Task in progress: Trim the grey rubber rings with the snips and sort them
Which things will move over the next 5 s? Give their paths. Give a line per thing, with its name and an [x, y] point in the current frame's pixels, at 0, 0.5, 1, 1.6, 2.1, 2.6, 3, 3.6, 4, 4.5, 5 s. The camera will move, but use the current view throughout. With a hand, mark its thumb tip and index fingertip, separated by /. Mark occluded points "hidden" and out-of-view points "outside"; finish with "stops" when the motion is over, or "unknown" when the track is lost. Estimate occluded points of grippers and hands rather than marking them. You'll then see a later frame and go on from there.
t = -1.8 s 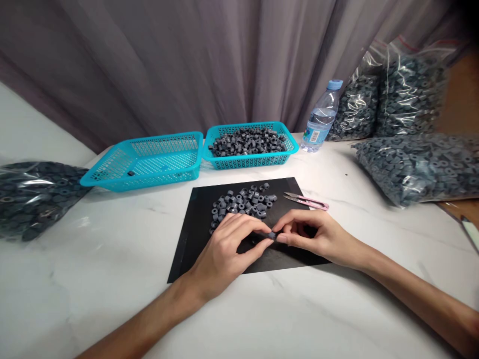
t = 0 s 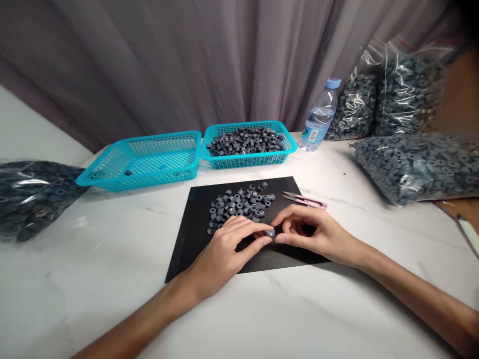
pink-handled thread snips: [305, 200] [305, 200] [305, 200] [305, 200] [305, 200] [305, 199] [306, 194] [295, 217] [290, 228] [288, 233] [286, 234]
grey rubber ring: [270, 233] [272, 235] [273, 237] [273, 237] [275, 240] [277, 244] [275, 240] [267, 232] [267, 233] [265, 236] [265, 238]
left hand: [267, 241]/[273, 234] [268, 242]/[270, 241] [267, 242]/[271, 247] [272, 246]/[272, 239] [273, 247]/[271, 248] [276, 250]/[275, 249] [274, 246]/[271, 246] [266, 236]/[259, 242] [265, 239]/[259, 243] [267, 243]/[258, 249] [269, 245]/[259, 253]
right hand: [279, 240]/[274, 228] [279, 242]/[277, 233] [279, 244]/[274, 239] [281, 244]/[278, 243] [281, 245]/[280, 246] [300, 203]/[303, 187] [311, 193]/[313, 198] [304, 223]/[288, 217] [300, 232]/[280, 222] [298, 240]/[279, 220] [295, 240]/[277, 223]

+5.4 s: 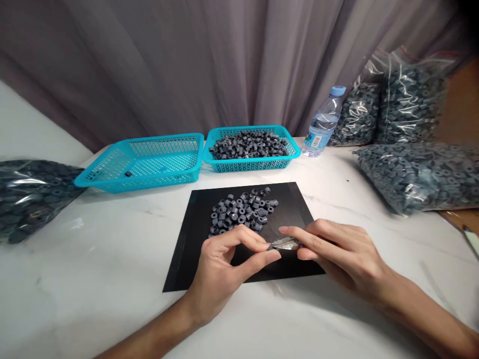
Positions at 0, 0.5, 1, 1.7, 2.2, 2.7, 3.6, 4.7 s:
pink-handled thread snips: [295, 244] [297, 244] [297, 244] [298, 246] [297, 245] [300, 244] [301, 226] [296, 246]
right hand: [303, 249]/[287, 232] [304, 251]/[288, 234] [305, 247]/[289, 231] [306, 249]/[288, 229] [306, 249]/[289, 231] [308, 247]/[291, 230] [307, 230]/[290, 215] [304, 254]/[287, 232]

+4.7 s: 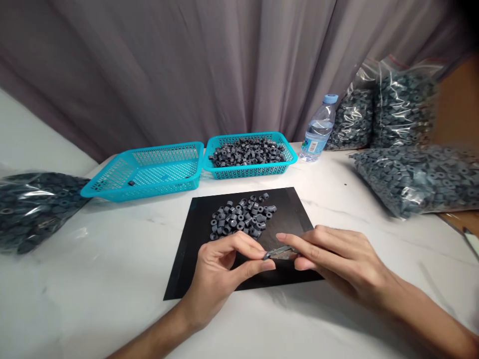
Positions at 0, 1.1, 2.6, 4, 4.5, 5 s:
pink-handled thread snips: [292, 253] [294, 255] [292, 233] [290, 227] [289, 231] [290, 231]
grey rubber ring: [267, 256] [269, 257] [268, 252] [177, 175] stops
left hand: [273, 267]/[264, 268] [275, 266]/[265, 268] [271, 260]/[262, 259] [162, 185]/[164, 188] [185, 189]/[186, 190] [258, 263]/[253, 260]
right hand: [301, 260]/[284, 239] [303, 261]/[286, 240] [297, 240]/[283, 220] [292, 230]/[284, 222] [290, 238]/[279, 225] [291, 237]/[281, 225]

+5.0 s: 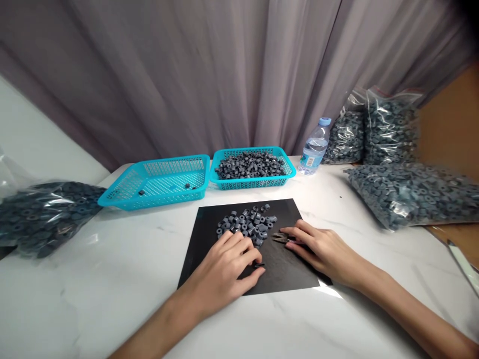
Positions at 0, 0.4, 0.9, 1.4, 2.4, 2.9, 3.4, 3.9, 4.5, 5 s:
grey rubber ring: [259, 265] [264, 263] [265, 253] [268, 251] [272, 252] [273, 254] [274, 256] [276, 259] [273, 256] [272, 255]
left hand: [261, 270]/[258, 267] [264, 267]/[268, 266] [267, 261]/[265, 255] [269, 257]/[270, 248] [264, 255]/[278, 246] [266, 255]/[281, 245] [268, 256]/[284, 249] [273, 261]/[284, 253] [273, 261]/[273, 253] [273, 260]/[270, 252]

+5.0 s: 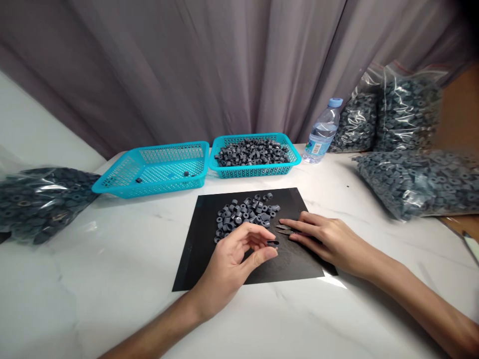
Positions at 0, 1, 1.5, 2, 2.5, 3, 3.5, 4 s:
grey rubber ring: [273, 243] [273, 240] [267, 234] [267, 235] [266, 229] stops
left hand: [275, 249]/[272, 241] [271, 248]/[280, 233] [267, 242]/[270, 232] [270, 241]/[270, 235] [262, 228]/[270, 231] [262, 224]/[270, 233] [259, 224]/[263, 240] [261, 227]/[265, 243]
right hand: [297, 236]/[282, 222] [296, 236]/[281, 222] [296, 234]/[281, 222] [296, 234]/[280, 221] [296, 233]/[282, 219] [296, 233]/[281, 220] [296, 233]/[283, 219] [290, 245]/[280, 225]

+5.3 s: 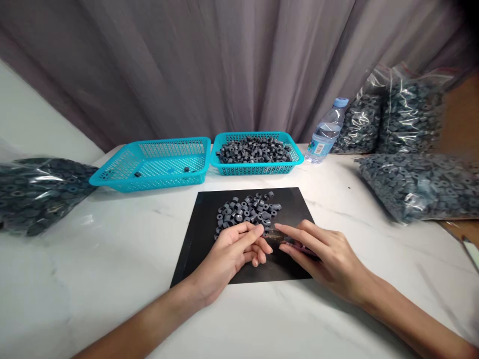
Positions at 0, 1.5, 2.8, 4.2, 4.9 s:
pink-handled thread snips: [289, 241] [301, 230] [291, 237] [295, 223] [297, 223]
left hand: [265, 224]/[264, 242] [265, 225]/[265, 244] [266, 227]/[264, 246] [155, 166]/[166, 175] [219, 248]/[199, 241]
right hand: [289, 248]/[278, 227] [299, 236]/[288, 215] [293, 244]/[281, 225] [294, 227]/[287, 218] [294, 226]/[287, 219]

